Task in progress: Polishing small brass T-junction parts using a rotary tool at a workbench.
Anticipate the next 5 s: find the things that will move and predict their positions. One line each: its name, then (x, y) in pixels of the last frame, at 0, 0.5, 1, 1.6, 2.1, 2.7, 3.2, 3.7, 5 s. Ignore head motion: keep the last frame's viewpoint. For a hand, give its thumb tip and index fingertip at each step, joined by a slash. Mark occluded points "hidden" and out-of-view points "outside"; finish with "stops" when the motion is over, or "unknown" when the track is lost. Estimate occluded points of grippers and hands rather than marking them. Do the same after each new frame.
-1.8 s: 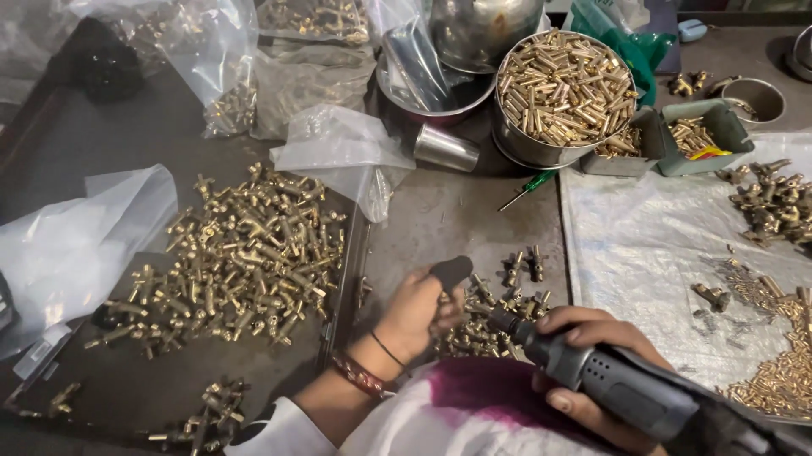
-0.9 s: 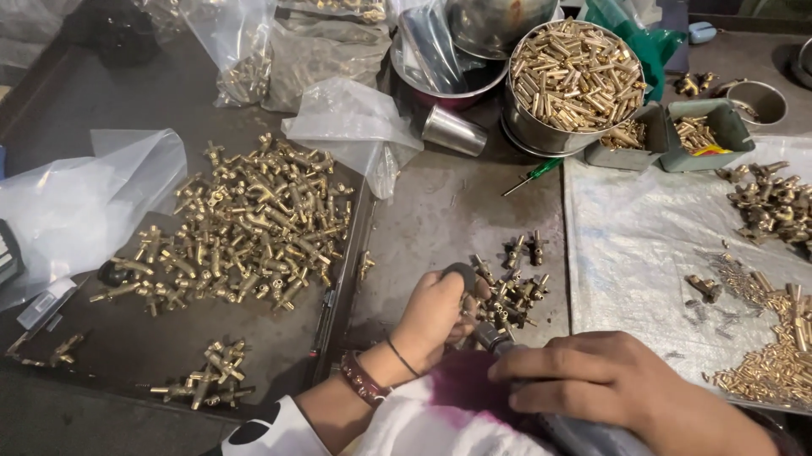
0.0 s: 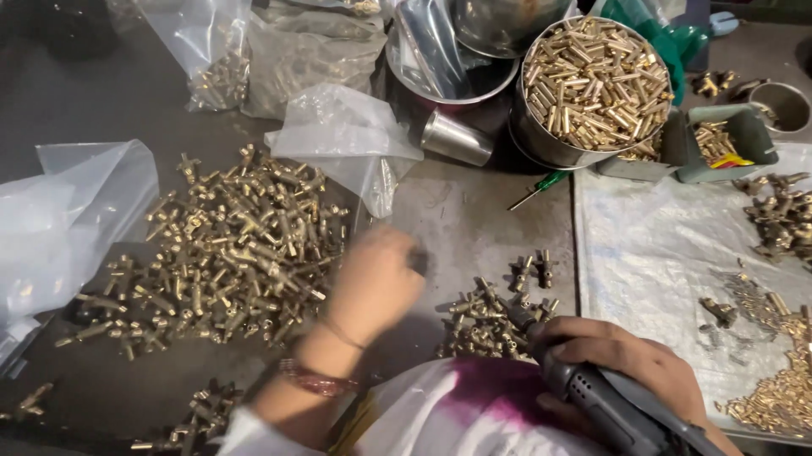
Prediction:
grey rotary tool: (615, 405) (613, 401) (661, 443) outside outside outside outside outside (674, 401)
brass T-junction part: hidden (435, 277) (482, 326) (471, 321) (476, 322) (475, 325) hidden hidden hidden
brass T-junction part: hidden hidden hidden hidden hidden hidden hidden (478, 256) (493, 308)
left hand: (406, 261)/(414, 254) (430, 278)/(446, 264) (483, 296)/(501, 302) (475, 282)/(499, 312) (475, 295)/(500, 314) (484, 301)/(502, 325) (359, 241)/(362, 215) (484, 282)/(489, 263) (492, 273)/(510, 293)
right hand: (546, 396)/(560, 353) (541, 398)/(562, 349) (576, 446)/(596, 394) outside/(593, 407) outside/(531, 454) outside/(519, 448) outside/(547, 430) outside/(591, 437) (600, 409)/(610, 359)

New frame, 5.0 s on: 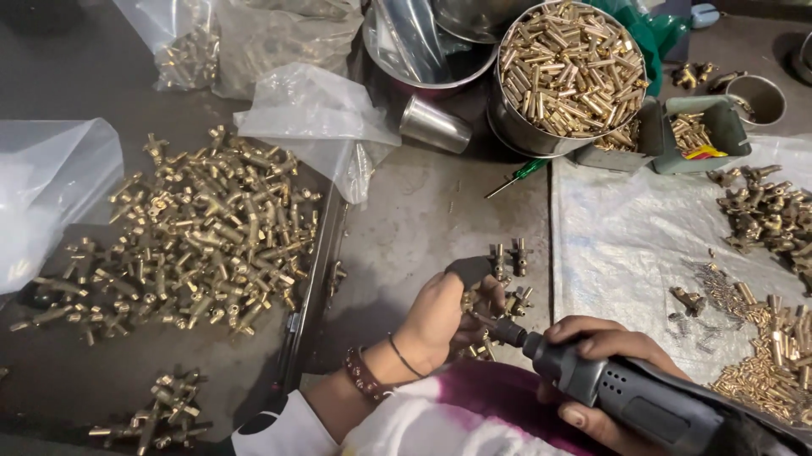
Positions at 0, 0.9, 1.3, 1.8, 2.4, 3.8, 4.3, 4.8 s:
grey rotary tool: (641, 396) (600, 448) (611, 408) (607, 368) (594, 410) (535, 426) (557, 432) (617, 428)
brass T-junction part: hidden hidden hidden (452, 249) (461, 295) hidden hidden hidden
brass T-junction part: (499, 261) (499, 261) (499, 261) (499, 261) (499, 261) (499, 261) (499, 261) (481, 249)
left hand: (472, 266)/(488, 287) (369, 277)/(368, 274) (452, 309)/(461, 295) (459, 248)/(463, 248) (469, 263)/(481, 292) (381, 257)/(395, 258) (482, 267)/(477, 256) (489, 256)/(492, 243)
right hand: (569, 403)/(581, 354) (528, 440)/(557, 398) (543, 401)/(570, 355) (540, 367)/(564, 322) (525, 407)/(547, 363) (469, 421)/(494, 375) (496, 425)/(512, 384) (545, 417)/(575, 379)

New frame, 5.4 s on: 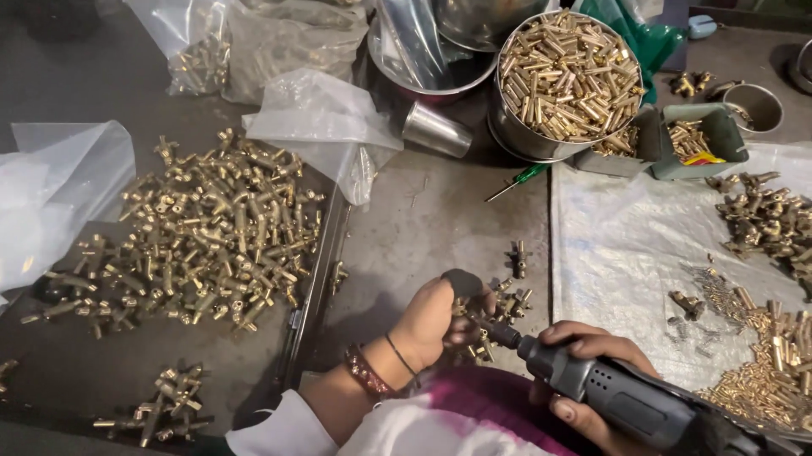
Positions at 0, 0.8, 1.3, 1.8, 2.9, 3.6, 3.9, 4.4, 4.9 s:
grey rotary tool: (628, 395) (624, 420) (628, 422) (606, 394) (609, 362) (615, 415) (611, 437) (598, 444) (572, 413)
brass T-junction part: (462, 308) (450, 317) (449, 325) hidden hidden hidden hidden hidden hidden
brass T-junction part: (519, 260) (519, 260) (519, 260) (519, 260) (487, 275) (479, 323) (475, 333) (456, 333) (443, 318)
left hand: (473, 282)/(485, 304) (464, 289)/(492, 312) (465, 292)/(488, 317) (361, 245)/(374, 221) (490, 263)/(496, 258) (491, 297)/(501, 322) (478, 302)/(490, 330) (464, 303)/(481, 330) (451, 290)/(463, 312)
right hand: (558, 401)/(575, 351) (550, 430)/(570, 370) (554, 431)/(567, 368) (539, 407)/(552, 359) (544, 369)/(559, 328) (544, 415)/(565, 370) (542, 436)/(563, 388) (528, 443)/(547, 393) (502, 411)/(517, 364)

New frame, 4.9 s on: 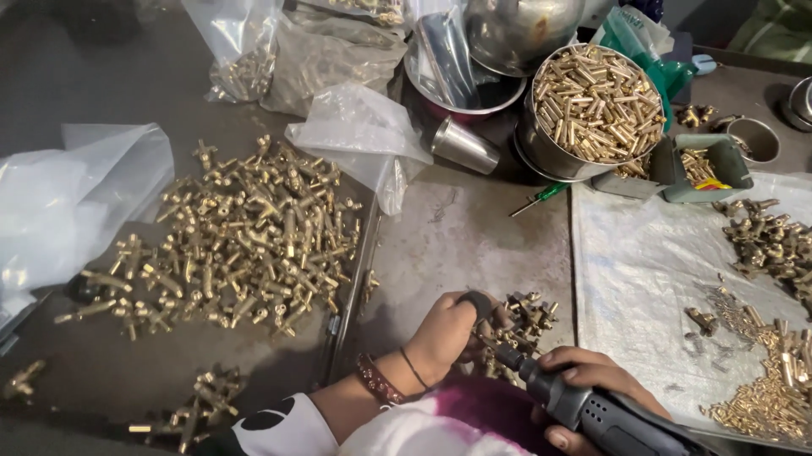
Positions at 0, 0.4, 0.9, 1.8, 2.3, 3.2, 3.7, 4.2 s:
grey rotary tool: (622, 424) (567, 365) (572, 367) (649, 441) (618, 420) (627, 430) (653, 419) outside
brass T-junction part: (482, 328) (438, 295) hidden hidden hidden hidden hidden hidden
brass T-junction part: hidden hidden hidden hidden hidden hidden (460, 349) (529, 336)
left hand: (487, 300)/(501, 323) (453, 282)/(468, 302) (344, 244)/(355, 231) (450, 349)/(470, 324) (436, 329)/(462, 306) (444, 326)/(447, 311) (458, 369)/(459, 359) (526, 330)/(536, 327)
right hand: (547, 422)/(563, 374) (514, 380)/(523, 332) (515, 378)/(525, 332) (594, 422)/(617, 393) (579, 406)/(583, 377) (578, 414)/(599, 384) (603, 412)/(609, 377) (742, 442)/(757, 378)

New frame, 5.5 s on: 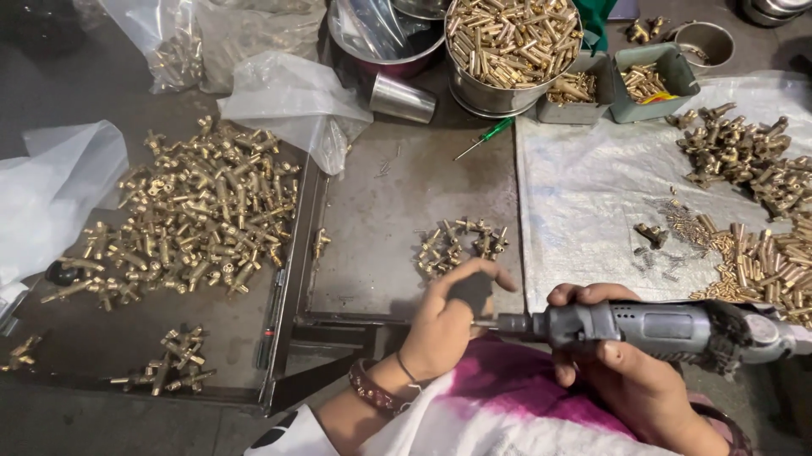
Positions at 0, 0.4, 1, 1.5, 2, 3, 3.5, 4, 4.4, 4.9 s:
grey rotary tool: (653, 328) (639, 336) (614, 294) (627, 331) (641, 379) (604, 317) (625, 331) (645, 358) (647, 342) (615, 299)
brass T-junction part: hidden hidden (426, 235) (457, 275) (462, 307) hidden hidden hidden hidden hidden
brass T-junction part: hidden hidden hidden hidden hidden (449, 219) (461, 278) (456, 303) (459, 319) (443, 298)
left hand: (473, 290)/(504, 282) (336, 222)/(333, 205) (428, 233)/(441, 223) (460, 242)/(473, 267) (463, 276)/(484, 290) (445, 227)/(446, 215) (468, 246)/(481, 267) (459, 262)/(483, 290) (458, 288)/(483, 297) (439, 277)/(461, 274)
right hand: (612, 348)/(588, 293) (579, 352)/(579, 299) (554, 313)/(558, 265) (558, 349)/(565, 293) (570, 393)/(572, 329) (539, 335)/(547, 287) (560, 347)/(568, 292) (579, 383)/(580, 319) (607, 365)/(588, 306) (585, 312)/(562, 270)

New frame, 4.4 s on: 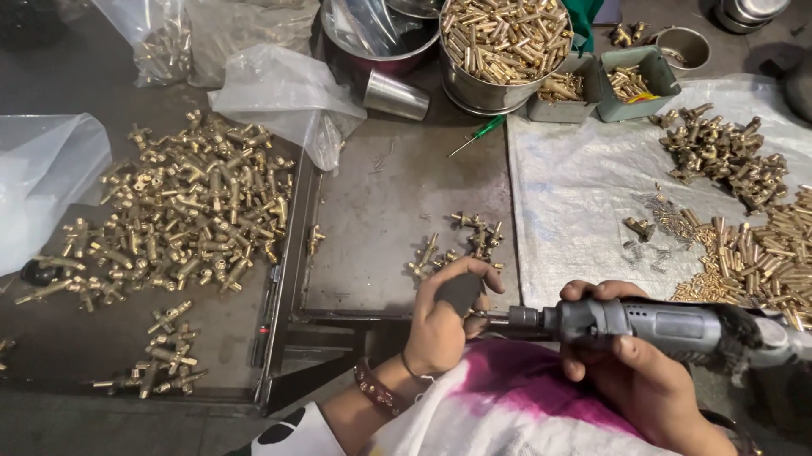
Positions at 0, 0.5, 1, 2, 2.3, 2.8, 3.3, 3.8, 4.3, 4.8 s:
grey rotary tool: (660, 327) (624, 288) (599, 255) (670, 338) (667, 330) (662, 320) (668, 283) (677, 296) (632, 297) (610, 288)
brass T-junction part: (472, 312) (455, 291) hidden hidden hidden hidden hidden hidden hidden hidden
brass T-junction part: hidden hidden hidden (473, 283) (481, 285) (476, 270) (496, 278) (505, 290) hidden hidden
brass T-junction part: hidden hidden hidden (418, 268) (418, 268) (418, 268) (418, 268) (418, 268) (418, 268) (401, 259)
left hand: (470, 281)/(496, 289) (451, 271)/(473, 267) (382, 224)/(388, 212) (483, 261)/(486, 262) (484, 253)/(501, 272) (478, 237)/(506, 263) (491, 254)/(520, 255) (495, 275)/(524, 263) (364, 243)/(371, 215) (411, 274)/(420, 259)
right hand: (623, 350)/(598, 296) (596, 301)/(570, 263) (569, 270)/(552, 232) (599, 352)/(603, 296) (600, 347)/(601, 292) (596, 341)/(597, 283) (645, 288)/(609, 258) (654, 301)/(614, 266) (579, 316)/(571, 273) (561, 307)/(555, 266)

